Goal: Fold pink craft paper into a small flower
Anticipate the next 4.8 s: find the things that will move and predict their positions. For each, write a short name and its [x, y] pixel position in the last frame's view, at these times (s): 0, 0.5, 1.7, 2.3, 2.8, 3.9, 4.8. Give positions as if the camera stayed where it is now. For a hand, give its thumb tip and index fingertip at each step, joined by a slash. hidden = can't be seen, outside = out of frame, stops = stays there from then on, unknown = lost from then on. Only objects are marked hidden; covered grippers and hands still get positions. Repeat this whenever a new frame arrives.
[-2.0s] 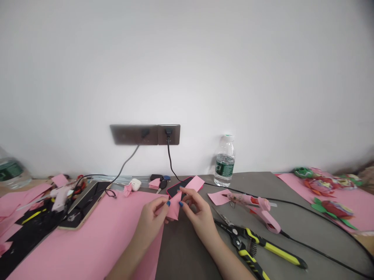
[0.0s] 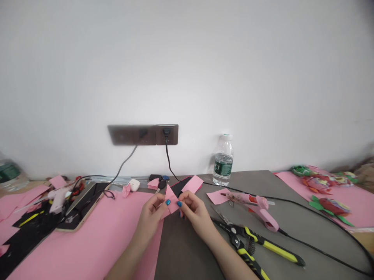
small folded pink paper: [172, 200] [171, 206] [173, 207] [173, 203] [175, 206] [172, 200] [171, 208]
left hand: [172, 200]/[167, 207] [174, 202]/[163, 211] [176, 203]/[167, 212] [177, 204]/[170, 209] [179, 208]/[174, 209] [173, 202]/[167, 214] [174, 202]/[176, 202]
right hand: [177, 200]/[179, 203] [181, 198]/[182, 204] [181, 199]/[183, 205] [179, 200]/[182, 205] [179, 200]/[180, 207] [177, 201]/[182, 211] [183, 205]/[178, 207]

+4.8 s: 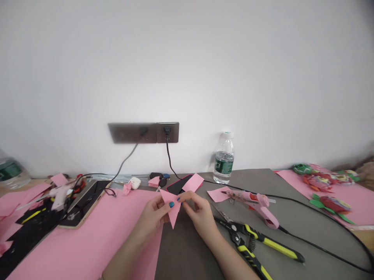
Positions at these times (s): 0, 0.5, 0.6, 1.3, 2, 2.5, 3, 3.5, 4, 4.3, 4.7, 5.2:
small folded pink paper: [172, 205] [167, 199] [166, 198] [172, 197] [172, 200] [173, 201] [172, 202] [171, 201] [171, 200] [172, 195] [172, 199] [172, 205]
left hand: [175, 200]/[177, 199] [170, 195]/[171, 197] [173, 198]/[173, 198] [175, 198]/[177, 195] [178, 201]/[176, 196] [180, 204]/[177, 198] [178, 205]/[175, 200] [181, 205]/[179, 202] [181, 207]/[176, 199] [174, 198]/[173, 201] [172, 197]/[168, 207] [172, 197]/[172, 201]
right hand: [184, 202]/[179, 204] [178, 207]/[169, 207] [177, 204]/[174, 207] [182, 197]/[183, 200] [180, 197]/[182, 201] [180, 197]/[180, 196] [180, 197]/[180, 199] [179, 198]/[179, 203] [178, 198]/[180, 203] [179, 197]/[181, 202] [177, 201]/[177, 199] [181, 204]/[176, 209]

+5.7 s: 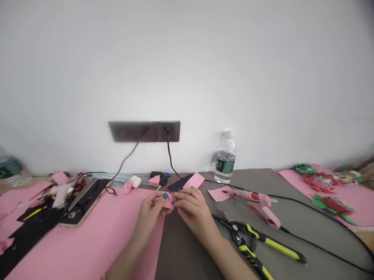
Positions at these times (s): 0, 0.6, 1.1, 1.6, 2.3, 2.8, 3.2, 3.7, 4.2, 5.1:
small folded pink paper: [169, 202] [171, 207] [174, 203] [176, 205] [175, 207] [171, 209] [172, 209] [174, 200] [177, 206] [179, 212]
left hand: [168, 194]/[170, 196] [174, 199]/[174, 204] [173, 198]/[173, 194] [174, 199]/[175, 198] [173, 198]/[174, 198] [173, 199]/[173, 199] [173, 198]/[172, 197] [174, 202]/[172, 192] [174, 202]/[176, 199] [176, 204]/[180, 204]
right hand: [177, 204]/[172, 208] [179, 200]/[180, 204] [178, 198]/[180, 204] [183, 200]/[178, 202] [180, 198]/[176, 200] [175, 203]/[175, 207] [176, 203]/[177, 207] [178, 200]/[179, 205] [178, 200]/[182, 207] [179, 199]/[181, 207]

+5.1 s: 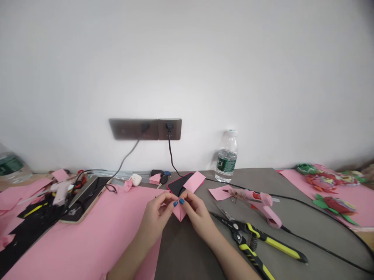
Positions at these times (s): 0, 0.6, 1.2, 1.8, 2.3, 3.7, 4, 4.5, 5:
small folded pink paper: [179, 210] [176, 208] [178, 204] [177, 206] [180, 200] [181, 198] [176, 193] [173, 198] [172, 197]
left hand: [177, 202]/[180, 203] [176, 200]/[179, 198] [177, 199]/[177, 203] [175, 197]/[169, 208] [177, 201]/[171, 215] [180, 204]/[180, 207] [173, 193]/[173, 192] [171, 190]/[171, 186] [171, 191]/[173, 187]
right hand: [180, 198]/[182, 205] [178, 199]/[179, 204] [183, 195]/[184, 203] [181, 196]/[182, 204] [184, 192]/[186, 199] [185, 190]/[185, 191] [180, 194]/[181, 193] [181, 203]/[172, 197] [180, 199]/[176, 200]

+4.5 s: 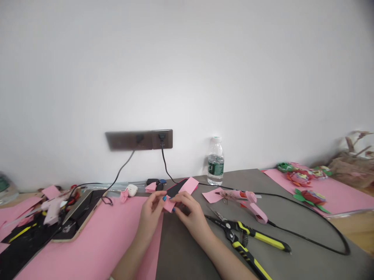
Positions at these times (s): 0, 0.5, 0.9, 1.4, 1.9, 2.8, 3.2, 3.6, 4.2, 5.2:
left hand: [167, 197]/[167, 194] [167, 198]/[169, 194] [171, 200]/[168, 197] [171, 200]/[168, 198] [171, 202]/[167, 201] [176, 205]/[172, 200] [175, 204]/[170, 199] [176, 206]/[170, 204] [176, 204]/[170, 204] [177, 206]/[173, 201]
right hand: [177, 208]/[168, 204] [176, 205]/[172, 206] [180, 205]/[176, 204] [178, 200]/[176, 204] [177, 202]/[177, 207] [178, 200]/[180, 203] [178, 202]/[178, 201] stops

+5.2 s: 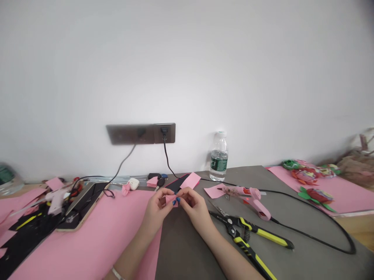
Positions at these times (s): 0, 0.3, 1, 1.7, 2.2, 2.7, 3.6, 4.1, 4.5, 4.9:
left hand: [178, 200]/[174, 196] [176, 200]/[173, 191] [170, 193]/[168, 190] [169, 192]/[168, 184] [171, 193]/[172, 188] [175, 196]/[176, 192] [173, 195]/[173, 192] [174, 197]/[176, 193] [174, 197]/[176, 193] [179, 201]/[174, 194]

